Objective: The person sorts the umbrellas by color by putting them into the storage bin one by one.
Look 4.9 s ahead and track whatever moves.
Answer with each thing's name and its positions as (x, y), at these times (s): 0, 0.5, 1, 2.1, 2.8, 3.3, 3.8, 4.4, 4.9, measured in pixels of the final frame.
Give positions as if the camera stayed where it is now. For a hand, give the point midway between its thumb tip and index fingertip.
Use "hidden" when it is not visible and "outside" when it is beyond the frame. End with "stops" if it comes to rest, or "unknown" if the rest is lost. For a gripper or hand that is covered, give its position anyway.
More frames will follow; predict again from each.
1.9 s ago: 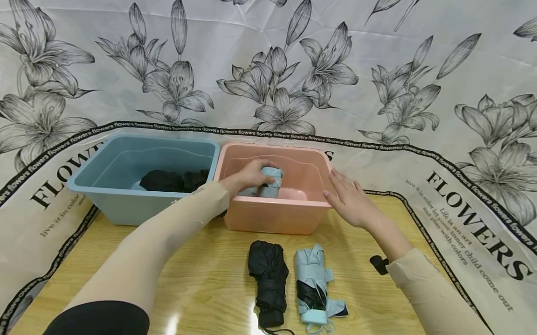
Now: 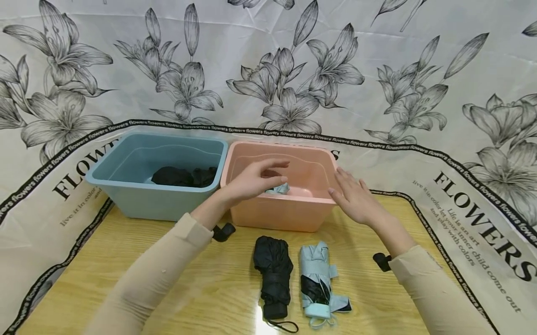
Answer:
black folded umbrella: (274, 275) (274, 275) (274, 275) (277, 278) (276, 277) (272, 276) (260, 267) (229, 228) (186, 178)
left hand: (297, 171) (288, 204) (292, 241) (290, 255) (292, 256) (289, 256) (276, 246) (242, 210) (196, 163)

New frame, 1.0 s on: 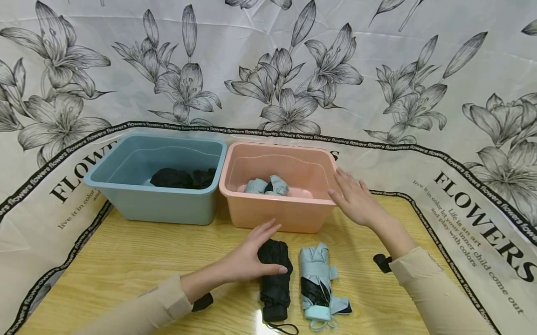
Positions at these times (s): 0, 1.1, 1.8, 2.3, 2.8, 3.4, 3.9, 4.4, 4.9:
black folded umbrella: (275, 279) (277, 280) (276, 279) (271, 278) (259, 269) (227, 230) (184, 180) (149, 142) (139, 146)
left hand: (291, 243) (290, 257) (292, 258) (289, 257) (276, 248) (241, 211) (194, 165) (157, 125) (153, 130)

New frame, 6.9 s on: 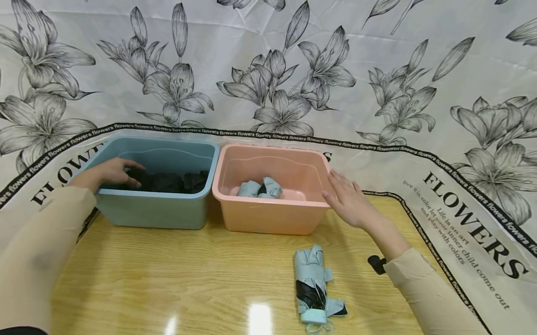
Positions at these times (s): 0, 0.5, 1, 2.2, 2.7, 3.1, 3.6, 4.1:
left hand: (151, 177) (149, 165) (158, 158) (259, 224) (300, 245) (320, 264) (326, 268) (326, 268)

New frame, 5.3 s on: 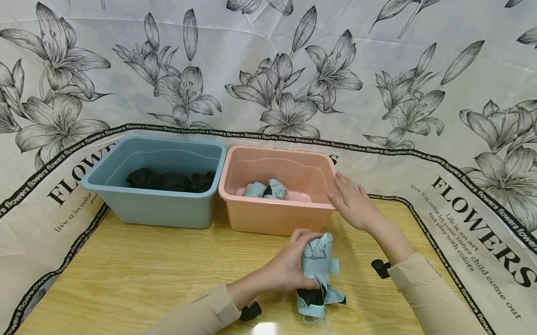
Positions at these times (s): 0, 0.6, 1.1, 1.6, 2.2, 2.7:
light blue folded umbrella with loose strap: (316, 273) (305, 233) (299, 178) (302, 165) (300, 176) hidden
left hand: (330, 258) (315, 219) (306, 166) (311, 153) (311, 168) unknown

